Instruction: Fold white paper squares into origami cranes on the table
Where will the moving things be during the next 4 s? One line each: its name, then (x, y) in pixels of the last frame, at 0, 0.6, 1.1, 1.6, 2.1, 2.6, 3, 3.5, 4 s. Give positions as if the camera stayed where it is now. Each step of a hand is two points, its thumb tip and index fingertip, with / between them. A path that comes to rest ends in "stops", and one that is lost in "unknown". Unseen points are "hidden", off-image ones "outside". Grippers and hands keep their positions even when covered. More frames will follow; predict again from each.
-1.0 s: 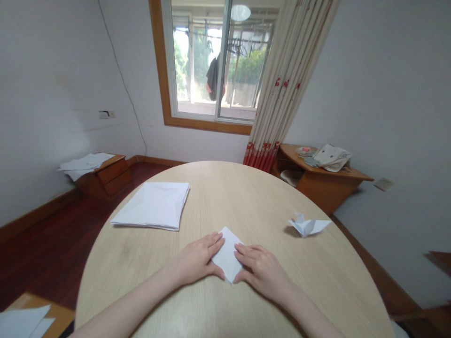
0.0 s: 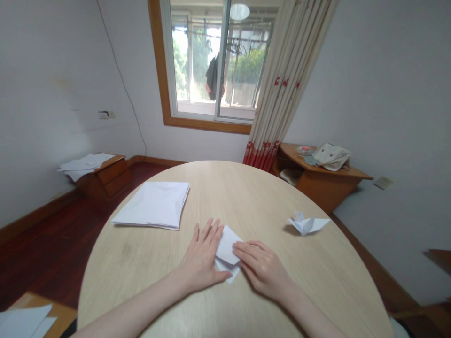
left hand: (228, 272)/(226, 226) (227, 271)/(223, 224) (228, 270)/(227, 232) (229, 273)/(226, 240) (228, 275)/(226, 236) (228, 276)/(230, 241) (228, 276)/(230, 242) (233, 277)/(224, 242) (234, 274)/(221, 241)
right hand: (241, 260)/(230, 254) (248, 252)/(238, 246) (252, 245)/(240, 239) (249, 242)/(240, 239) (247, 240)/(239, 233) (240, 248)/(231, 242) (238, 253)/(229, 244) (241, 253)/(236, 245) (241, 252)/(239, 246)

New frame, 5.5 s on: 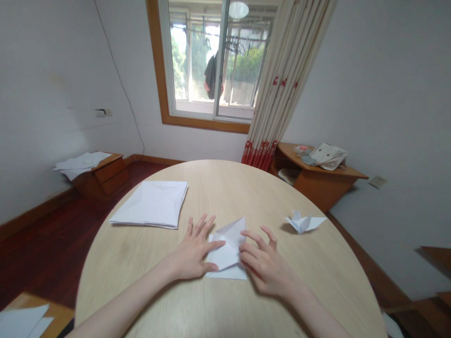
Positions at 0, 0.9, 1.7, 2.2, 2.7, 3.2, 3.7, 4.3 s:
left hand: (217, 268)/(226, 244) (223, 269)/(220, 251) (210, 252)/(217, 239) (210, 251)/(223, 236) (213, 250)/(226, 237) (215, 262)/(227, 245) (224, 255)/(228, 240) (224, 255)/(218, 233)
right hand: (245, 260)/(243, 264) (238, 251)/(236, 256) (236, 252)/(232, 246) (237, 248)/(230, 229) (236, 250)/(228, 233) (234, 253)/(227, 238) (230, 258)/(224, 239) (229, 256)/(231, 235)

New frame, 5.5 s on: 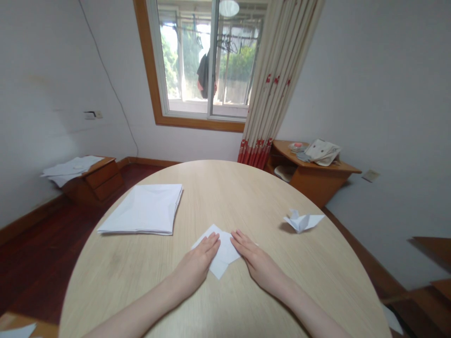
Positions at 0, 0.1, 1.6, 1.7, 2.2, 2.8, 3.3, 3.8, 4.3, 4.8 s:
partly folded white origami paper: (223, 251) (223, 250) (222, 259) (222, 259) (223, 257) (224, 260) (224, 261) (227, 261) (227, 258) (225, 253)
left hand: (206, 255)/(223, 243) (214, 257)/(224, 245) (221, 258)/(218, 260) (220, 259)/(218, 261) (221, 260)/(220, 260) (219, 262)/(222, 260) (217, 262)/(225, 257) (215, 261)/(229, 257) (223, 266)/(227, 256) (222, 259)/(224, 250)
right hand: (245, 253)/(227, 239) (242, 256)/(225, 243) (231, 256)/(227, 258) (231, 256)/(228, 257) (231, 256)/(227, 255) (233, 259)/(229, 254) (238, 262)/(231, 250) (236, 262)/(224, 245) (235, 269)/(224, 248) (232, 267)/(223, 251)

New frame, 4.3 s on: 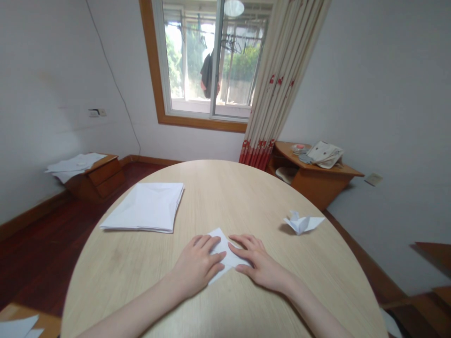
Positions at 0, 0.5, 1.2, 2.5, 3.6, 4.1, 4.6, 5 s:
partly folded white origami paper: (227, 257) (225, 252) (222, 253) (224, 248) (226, 259) stops
left hand: (223, 265)/(226, 255) (221, 258)/(223, 249) (222, 261)/(219, 244) (215, 251)/(217, 252) (216, 261)/(225, 256) (219, 260)/(224, 260) (222, 262)/(223, 258) (221, 259)/(222, 257)
right hand: (234, 268)/(224, 247) (231, 266)/(223, 250) (233, 262)/(223, 255) (237, 268)/(225, 271) (230, 270)/(229, 271) (231, 263)/(230, 269) (232, 257)/(231, 264) (231, 257)/(230, 260)

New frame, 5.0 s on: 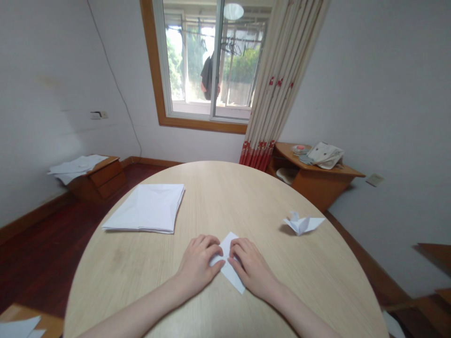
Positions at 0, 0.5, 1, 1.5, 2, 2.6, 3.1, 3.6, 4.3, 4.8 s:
partly folded white origami paper: (227, 260) (227, 261) (228, 262) (228, 261) (226, 260) (223, 257) (224, 257) (226, 249) (230, 250) (229, 256)
left hand: (222, 260)/(222, 257) (223, 261)/(223, 256) (216, 264)/(221, 256) (217, 264)/(226, 260) (217, 266)/(224, 259) (203, 262)/(217, 261) (209, 252)/(216, 254) (208, 247)/(215, 231) (224, 254)/(223, 254) (223, 250)/(220, 247)
right hand: (231, 257)/(231, 261) (231, 258)/(228, 257) (238, 260)/(232, 257) (237, 259)/(228, 259) (235, 262)/(221, 261) (225, 277)/(222, 262) (224, 282)/(224, 262) (233, 259)/(226, 257) (240, 251)/(237, 257) (241, 250)/(237, 255)

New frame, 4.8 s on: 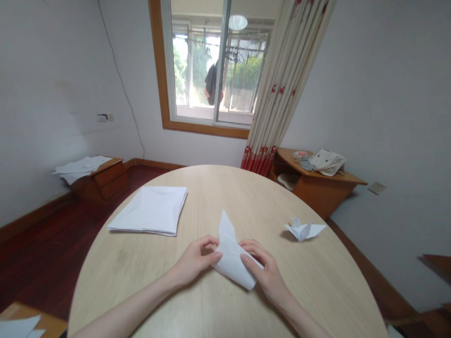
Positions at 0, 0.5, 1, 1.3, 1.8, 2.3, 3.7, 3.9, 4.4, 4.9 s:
partly folded white origami paper: (231, 259) (227, 268) (224, 270) (224, 270) (224, 271) (223, 271) (226, 270) (225, 265) (227, 262) (228, 259)
left hand: (225, 253)/(222, 251) (223, 253)/(221, 247) (213, 256)/(217, 241) (213, 260)/(220, 253) (214, 261)/(222, 262) (222, 296)/(225, 259) (230, 308)/(231, 251) (226, 302)/(229, 243) (226, 299)/(228, 238) (225, 300)/(224, 248)
right hand: (242, 254)/(239, 259) (236, 255)/(232, 258) (235, 259)/(232, 251) (235, 263)/(229, 260) (234, 264)/(225, 262) (229, 290)/(222, 256) (229, 291)/(223, 256) (233, 274)/(226, 255) (245, 252)/(236, 243) (246, 245)/(239, 229)

